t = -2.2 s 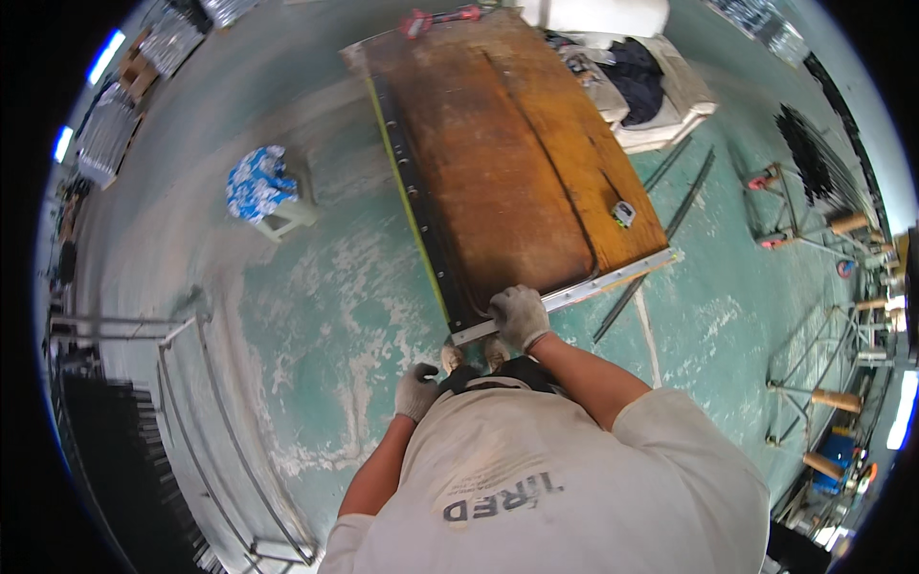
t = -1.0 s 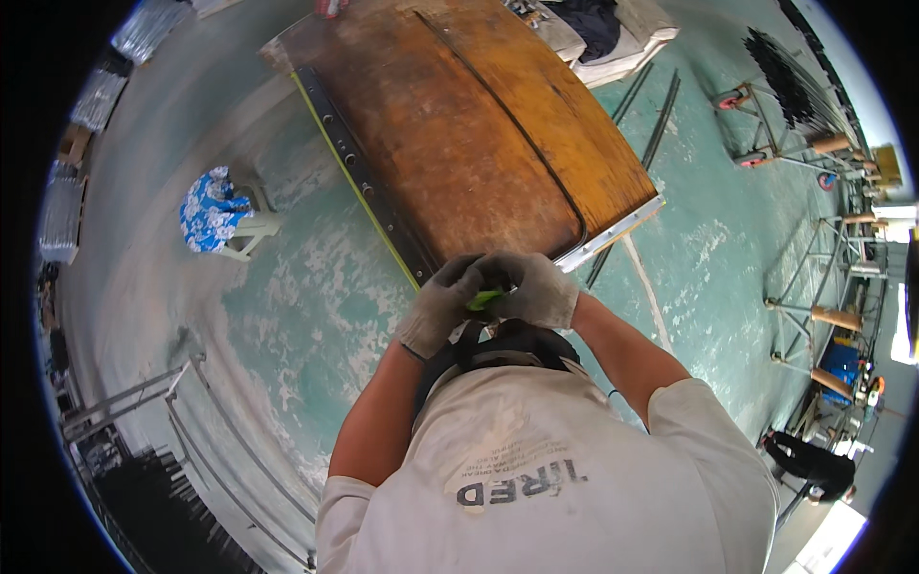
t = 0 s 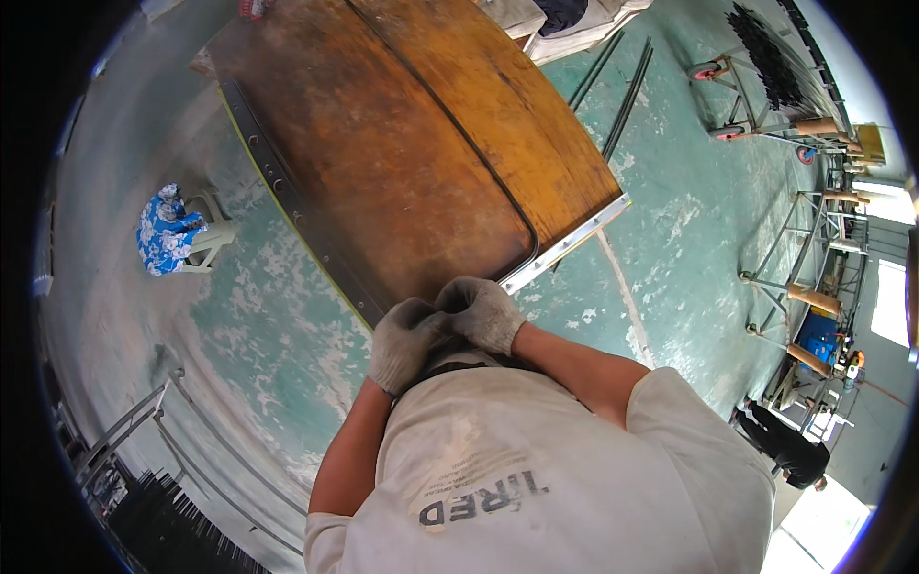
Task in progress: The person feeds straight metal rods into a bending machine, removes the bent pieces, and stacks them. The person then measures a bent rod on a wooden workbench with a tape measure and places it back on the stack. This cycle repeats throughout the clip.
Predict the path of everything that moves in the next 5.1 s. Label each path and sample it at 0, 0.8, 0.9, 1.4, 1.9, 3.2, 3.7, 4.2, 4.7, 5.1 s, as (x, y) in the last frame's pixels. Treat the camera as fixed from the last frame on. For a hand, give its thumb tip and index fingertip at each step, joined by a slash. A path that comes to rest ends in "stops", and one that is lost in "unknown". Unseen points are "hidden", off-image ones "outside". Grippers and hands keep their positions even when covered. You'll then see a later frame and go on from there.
tape measure: (435, 319) (450, 291) (448, 290) (448, 294) (449, 294) (446, 292) (450, 290) (452, 290) (425, 254) (324, 216)
single U-shaped bent metal rod: (470, 141) (470, 141) (470, 141) (470, 141) (470, 141) (476, 138) (479, 137) (481, 134) (440, 98) (457, 102)
left hand: (441, 318)/(433, 312) (369, 353)/(359, 363) (367, 351)/(357, 361) (375, 351)/(365, 358) (374, 350)/(368, 359) (372, 351)/(363, 359) (380, 347)/(371, 356) (380, 346)/(373, 353) (360, 323)/(352, 335) (273, 286)/(270, 295)
right hand: (444, 320)/(443, 303) (534, 224)/(536, 219) (533, 225)/(536, 220) (535, 222)/(542, 217) (539, 221)/(544, 216) (541, 231)/(539, 214) (540, 230)/(539, 216) (542, 228)/(538, 216) (537, 233)/(542, 209) (434, 262)/(453, 222)

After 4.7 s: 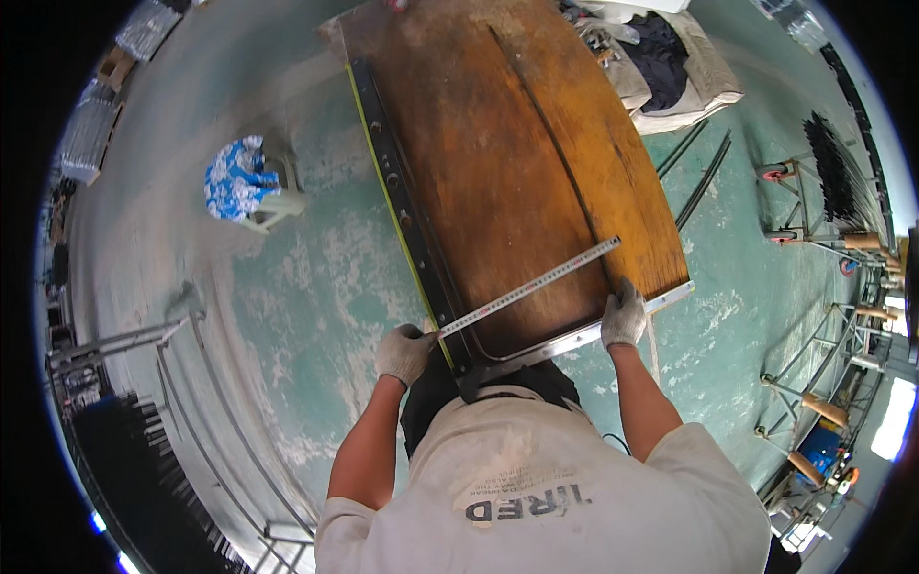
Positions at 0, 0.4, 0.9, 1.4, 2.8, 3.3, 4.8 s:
tape measure: (523, 290) (449, 227) (371, 142) (400, 72) (427, 67) (388, 77) hidden
single U-shaped bent metal rod: (557, 151) (573, 159) (573, 159) (573, 159) (565, 138) (628, 149) outside
left hand: (435, 333)/(420, 342) (357, 270)/(348, 277) (299, 208)/(292, 218) (328, 108)/(318, 119) (355, 88)/(344, 99) (380, 74)/(371, 86) (488, 481)/(481, 479)
right hand: (613, 299)/(622, 279) (519, 298)/(547, 269) (518, 291)/(547, 268) (509, 123)/(533, 106) (518, 95)/(543, 90) (581, 43)/(592, 47) (397, 552)/(402, 553)

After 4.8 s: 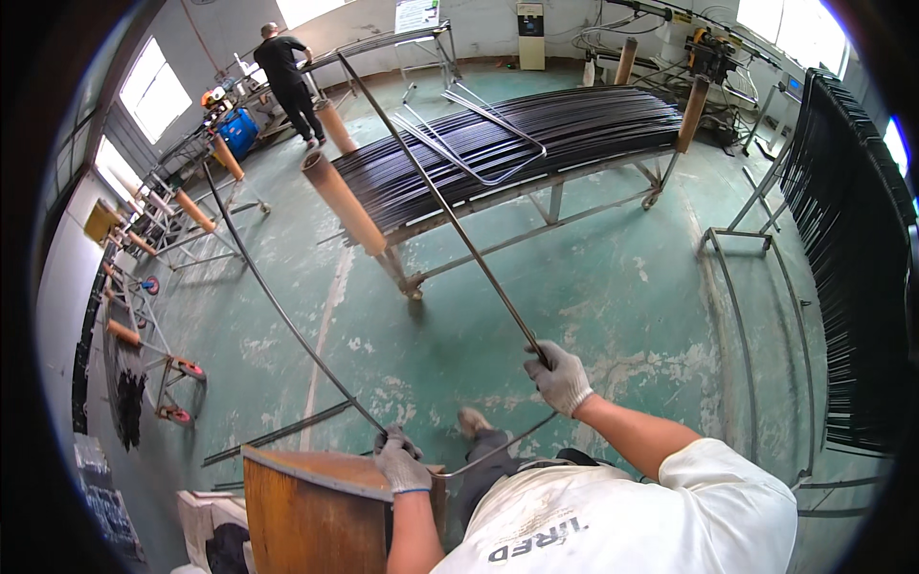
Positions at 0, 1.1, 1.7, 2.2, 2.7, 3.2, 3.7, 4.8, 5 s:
single U-shaped bent metal rod: (467, 244) (510, 134) (498, 145) hidden hidden hidden hidden hidden hidden
bunch of U-shaped bent metal rods: (474, 143) (474, 143) (474, 148) (538, 102) (703, 67) (756, 73) (746, 101) (790, 100) (802, 101)
left hand: (395, 425)/(400, 430) (465, 185)/(462, 186) (471, 193)/(462, 199) (516, 146)/(511, 147) (665, 79)/(663, 80) (746, 102)/(749, 103) (754, 152)/(754, 151) (756, 121)/(754, 122) (752, 121)/(750, 124)
right hand: (530, 355)/(530, 343) (536, 144)/(539, 147) (538, 160)/(538, 161) (598, 133)/(594, 132) (724, 66)/(722, 68) (748, 76)/(751, 76) (746, 99)/(752, 98) (801, 112)/(800, 109) (813, 113)/(811, 110)

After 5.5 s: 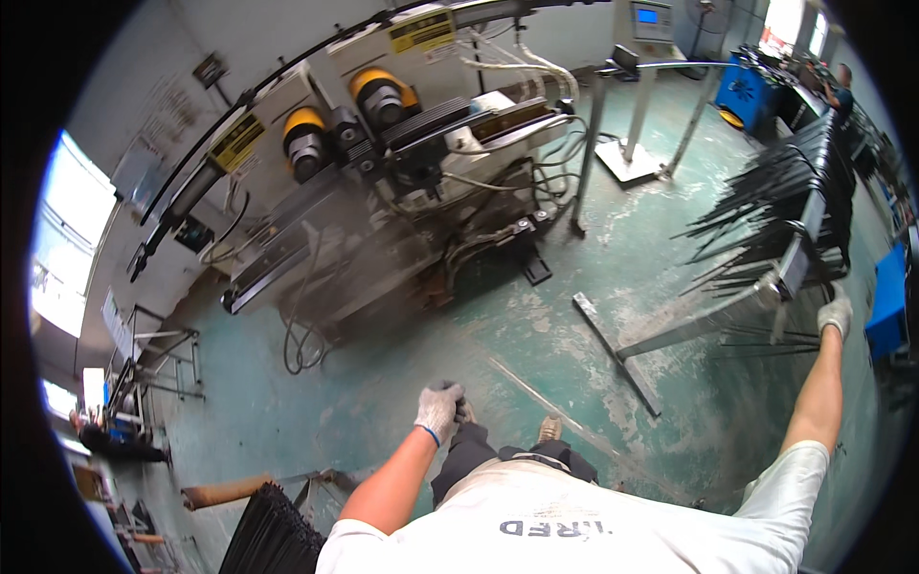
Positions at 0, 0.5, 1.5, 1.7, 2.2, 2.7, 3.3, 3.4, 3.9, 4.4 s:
bunch of U-shaped bent metal rods: (797, 316) (752, 273) hidden hidden hidden hidden hidden hidden hidden hidden
left hand: (456, 390)/(456, 392) (308, 252)/(303, 248) (293, 197)/(288, 200) (292, 196)/(288, 199) (295, 196)/(292, 197) (295, 202)/(291, 200) (257, 402)/(254, 400) (257, 505)/(256, 506) outside outside
right hand: (829, 302)/(830, 278) (566, 259)/(570, 253) (378, 197)/(379, 195) (374, 195)/(374, 193) (371, 191)/(371, 189) (373, 189)/(373, 187) (474, 350)/(478, 347) (442, 375)/(445, 370) (298, 523)/(283, 510) (293, 531)/(289, 523)

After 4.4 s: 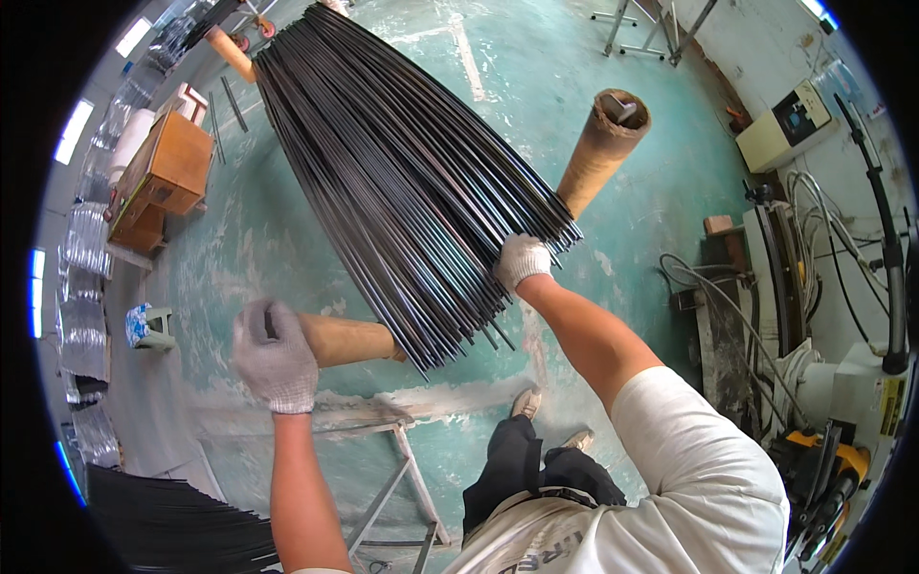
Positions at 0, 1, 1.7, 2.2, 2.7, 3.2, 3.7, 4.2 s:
bundle of straight metal rods: (431, 151) (452, 218) (604, 412) (752, 503) (807, 505) (812, 489) (822, 476) (811, 467)
left hand: (274, 305)/(270, 302) (286, 298)/(279, 291) (576, 323)/(580, 332) (784, 356)/(785, 357) (865, 432)/(865, 424) (843, 361)/(838, 371) (853, 355)/(851, 367) (842, 372)/(838, 381)
right hand: (502, 261)/(514, 253) (537, 328)/(555, 327) (674, 546)/(683, 547) (734, 568)/(739, 567) (764, 554)/(765, 548) (797, 540)/(797, 533) (811, 523)/(811, 518) (804, 511)/(799, 506)

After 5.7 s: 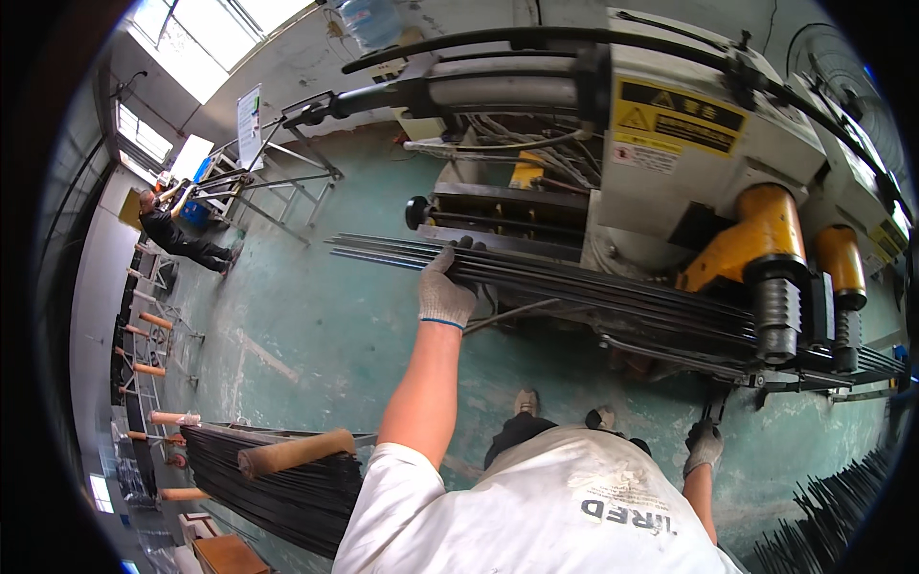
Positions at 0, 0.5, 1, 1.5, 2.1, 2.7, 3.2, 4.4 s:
bundle of straight metal rods: (675, 313) (640, 304) (640, 298) (641, 300) (640, 300) (681, 327) (657, 366) (657, 366)
left hand: (441, 248)/(456, 238) (335, 241)/(337, 234) (346, 240)/(350, 230) (347, 243)/(350, 233) (338, 247)/(351, 238) (313, 262)/(335, 251) (478, 324)/(498, 325) (431, 226)/(446, 224)
right hand: (707, 414)/(701, 422) (652, 428)/(650, 432) (656, 416)/(652, 421) (651, 423)/(648, 425) (646, 424)/(641, 433) (644, 408)/(643, 420) (678, 408)/(680, 412) (852, 403)/(853, 406)

